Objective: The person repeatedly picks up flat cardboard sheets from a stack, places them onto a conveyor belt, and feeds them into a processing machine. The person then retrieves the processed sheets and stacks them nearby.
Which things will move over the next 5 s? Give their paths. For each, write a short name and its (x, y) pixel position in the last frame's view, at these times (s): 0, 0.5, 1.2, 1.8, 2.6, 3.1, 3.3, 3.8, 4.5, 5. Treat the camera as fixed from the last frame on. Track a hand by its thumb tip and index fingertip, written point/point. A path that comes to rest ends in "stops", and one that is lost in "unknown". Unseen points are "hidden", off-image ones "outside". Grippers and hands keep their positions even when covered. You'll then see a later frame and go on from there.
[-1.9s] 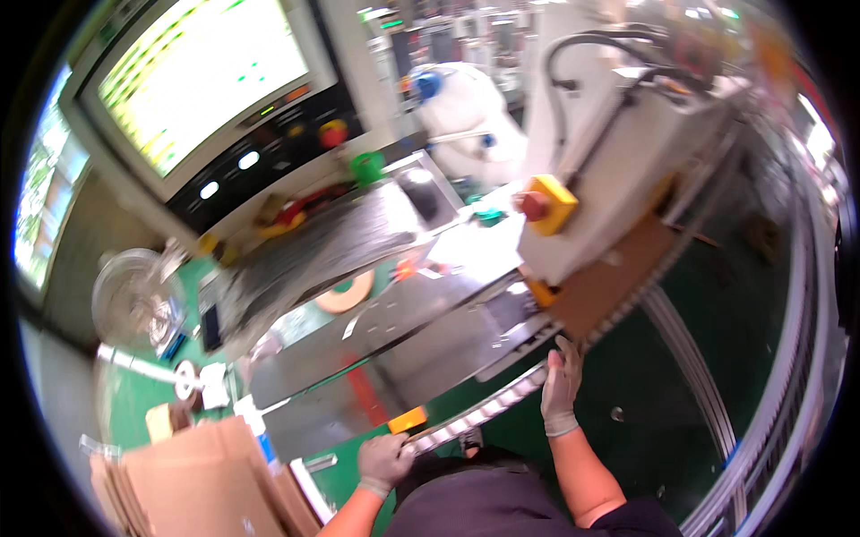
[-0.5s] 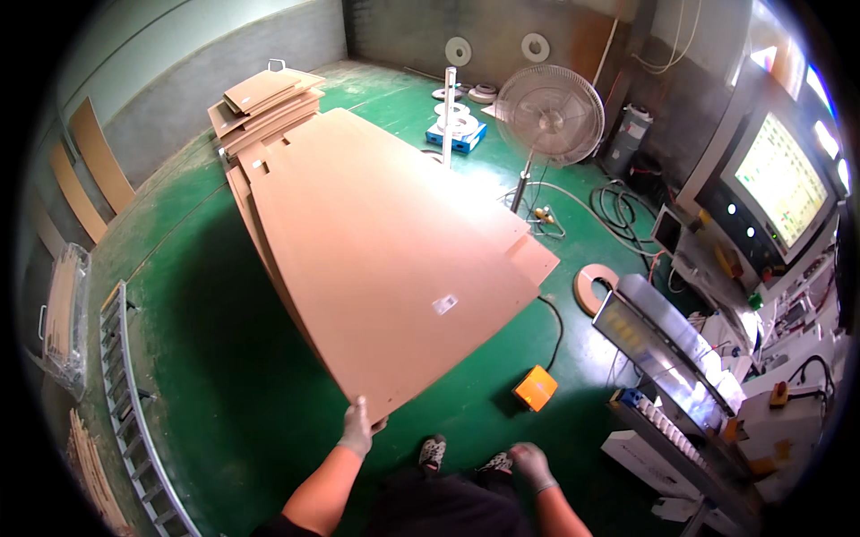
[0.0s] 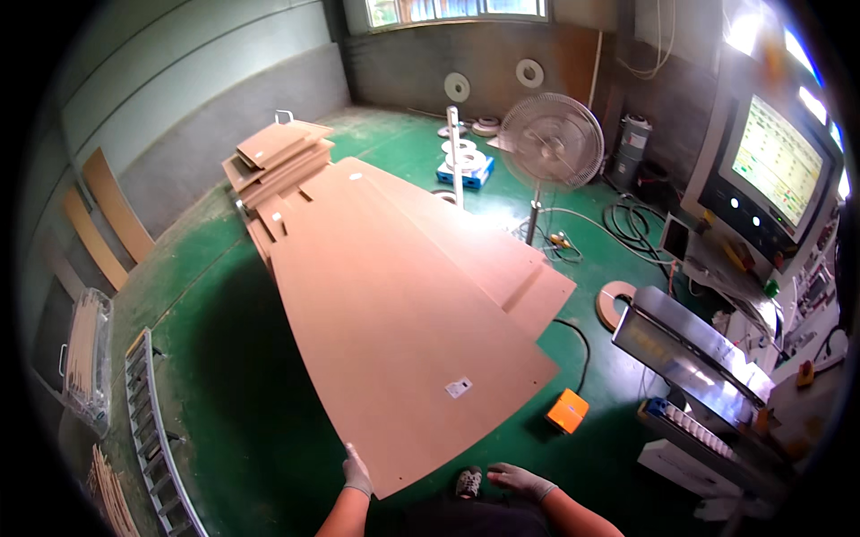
wide wooden panel with notched corner: (396, 309) (429, 308) (550, 365) (655, 401) (728, 420) (744, 450) (745, 478) (740, 479) (751, 486) (758, 483)
left hand: (347, 441)/(363, 443) (387, 435)/(408, 437) (351, 352)/(358, 354) (450, 382)/(464, 387) (554, 418)/(560, 422) (580, 451)/(582, 451) (580, 474)/(581, 475) (512, 462)/(520, 460) (604, 491)/(618, 468) (620, 505)/(657, 469)
right hand: (489, 473)/(485, 470) (505, 414)/(498, 425) (621, 495)/(614, 490) outside outside/(659, 530) outside outside outside/(679, 533) outside outside

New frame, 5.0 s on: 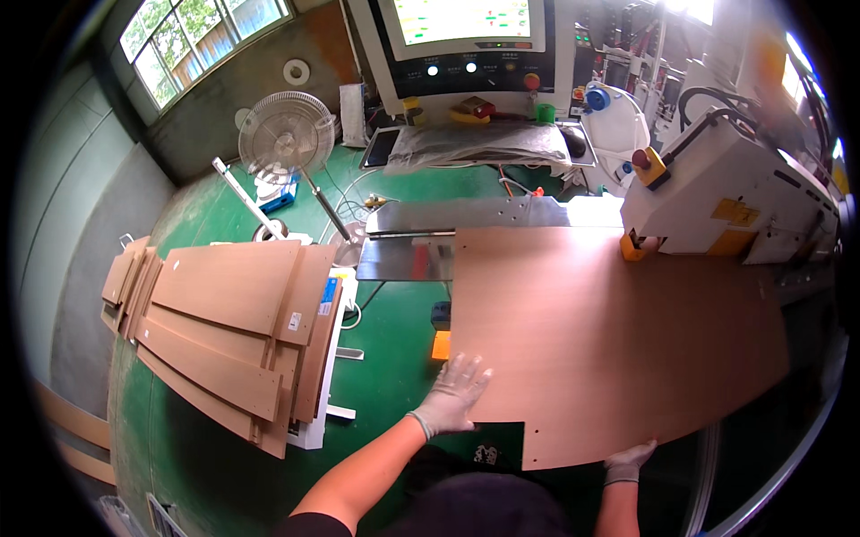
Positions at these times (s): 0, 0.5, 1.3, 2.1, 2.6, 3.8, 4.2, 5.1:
wide wooden panel with notched corner: (625, 342) (682, 342) (720, 306) stops
medium-width wooden panel: (226, 285) (226, 285) (226, 285) (226, 285) (226, 285) (209, 288) (232, 292) (369, 315)
left hand: (472, 424)/(488, 371) (516, 433)/(522, 398) (403, 444)/(400, 437) (266, 363)/(275, 363) (280, 339)/(289, 338) (265, 351)/(282, 347) (267, 358)/(282, 352) (264, 357)/(276, 351)
right hand: (657, 424)/(642, 405) (651, 425)/(637, 413) (614, 400)/(599, 405) (449, 298)/(453, 295) (449, 302)/(459, 296) (314, 328)/(311, 333) (328, 333)/(329, 331) (560, 349)/(564, 367)

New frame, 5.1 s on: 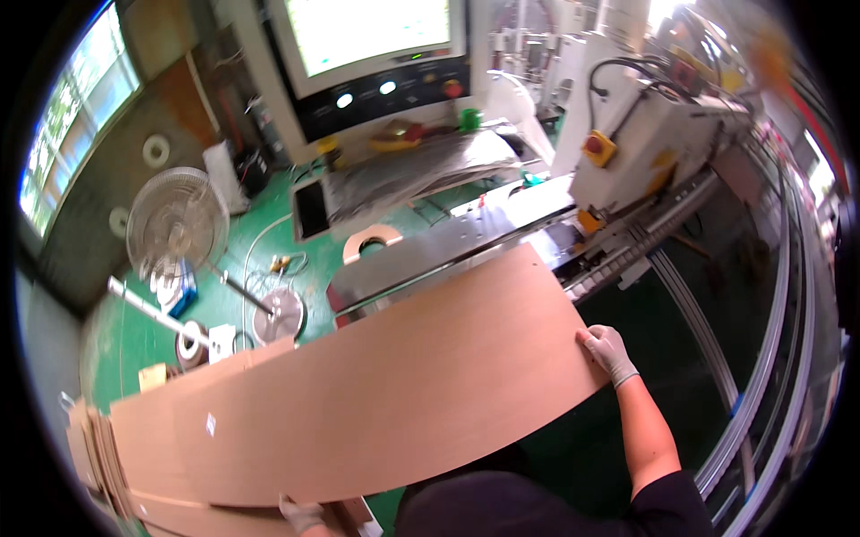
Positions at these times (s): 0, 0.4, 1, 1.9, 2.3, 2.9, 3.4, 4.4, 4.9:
medium-width wooden panel: (390, 396) (445, 335) (493, 316) (538, 305) (556, 291) (601, 269) (629, 254) (661, 232) (665, 231)
right hand: (584, 337)/(590, 349) (606, 334)/(589, 330) (597, 324)/(579, 318) (616, 322)/(600, 316) (621, 314)/(603, 308) (605, 325)/(583, 321) (638, 306)/(620, 300) (662, 282)/(648, 279) (519, 317)/(517, 308)

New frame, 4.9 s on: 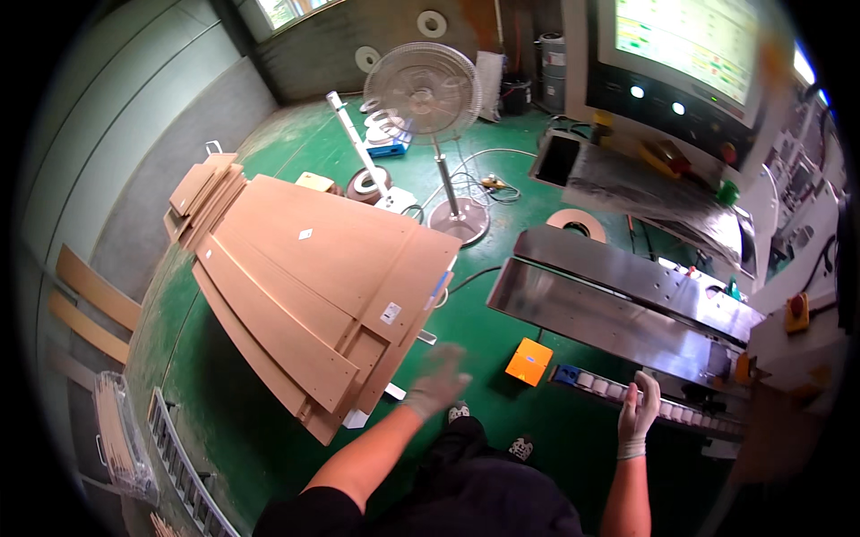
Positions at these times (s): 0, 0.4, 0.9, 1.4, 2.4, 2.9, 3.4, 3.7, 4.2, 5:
long narrow wooden panel: (269, 322) (269, 322) (269, 322) (269, 322) (269, 322) (258, 318) (265, 313) (275, 291) (328, 295) (502, 306)
left hand: (467, 378)/(459, 355) (318, 394)/(304, 397) (321, 396)/(302, 397) (324, 398)/(305, 399) (323, 396)/(302, 398) (317, 400)/(313, 399) (319, 376)/(335, 376) (339, 349)/(360, 349) (361, 334)/(380, 330) (415, 296)/(431, 292)
right hand: (636, 385)/(641, 378) (630, 369)/(637, 376) (643, 368)/(645, 382) (645, 369)/(649, 383) (656, 373)/(655, 385) (652, 373)/(653, 385) (644, 369)/(647, 374) (510, 361)/(513, 357) (492, 353)/(489, 355) (703, 385)/(702, 380)

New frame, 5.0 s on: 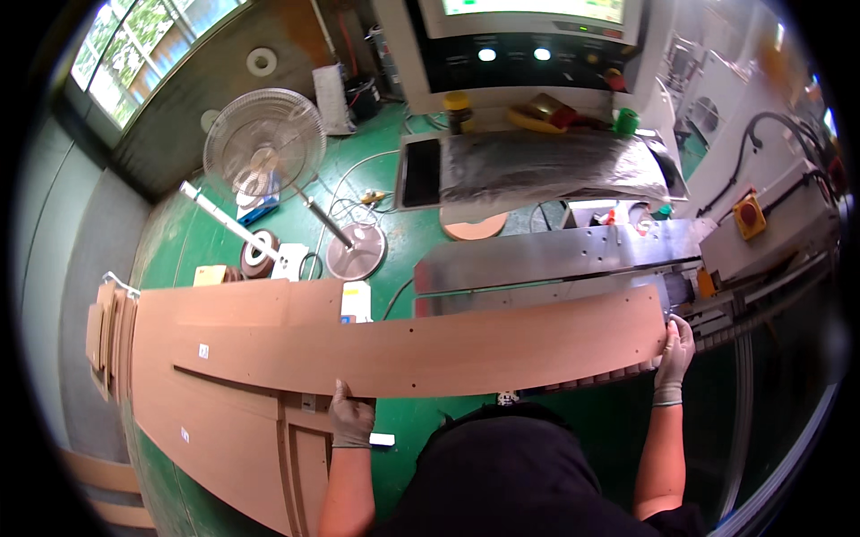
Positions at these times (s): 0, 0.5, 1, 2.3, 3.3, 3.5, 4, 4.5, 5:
long narrow wooden panel: (423, 356) (460, 323) (466, 329) (432, 327) (513, 320) (514, 321) (571, 302) (628, 299) (631, 295)
left hand: (336, 379)/(350, 365) (367, 355)/(384, 349) (345, 356)/(364, 344) (355, 356)/(370, 349) (327, 354)/(347, 351) (329, 355)/(348, 357) (412, 363)/(417, 383) (415, 378)/(405, 343) (477, 375)/(466, 335)
right hand: (671, 324)/(668, 319) (659, 344)/(662, 328) (638, 354)/(644, 335) (647, 350)/(644, 337) (641, 350)/(647, 329) (640, 350)/(641, 330) (711, 319)/(700, 310) (654, 342)/(649, 324) (682, 328)/(674, 319)

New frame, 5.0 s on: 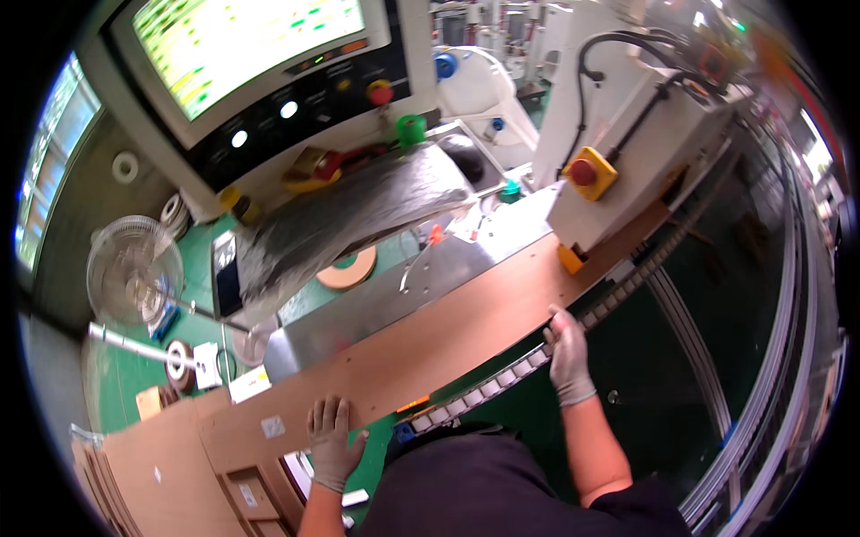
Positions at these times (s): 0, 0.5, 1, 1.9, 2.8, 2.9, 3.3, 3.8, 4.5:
long narrow wooden panel: (450, 332) (432, 337) (444, 325) (564, 267) (680, 232) (680, 232) (680, 232) hidden hidden
left hand: (363, 435)/(336, 403) (365, 433)/(327, 399) (374, 429)/(349, 388) (391, 409)/(383, 367) (385, 403)/(378, 368) (382, 403)/(376, 367) (382, 414)/(370, 382) (304, 497)/(303, 486) outside
right hand: (556, 320)/(547, 309) (572, 304)/(559, 296) (526, 344)/(521, 323) (505, 357)/(499, 338) (552, 312)/(546, 303) (527, 321)/(520, 314) (425, 399)/(447, 399) (412, 419)/(425, 416) (425, 395)/(446, 395)

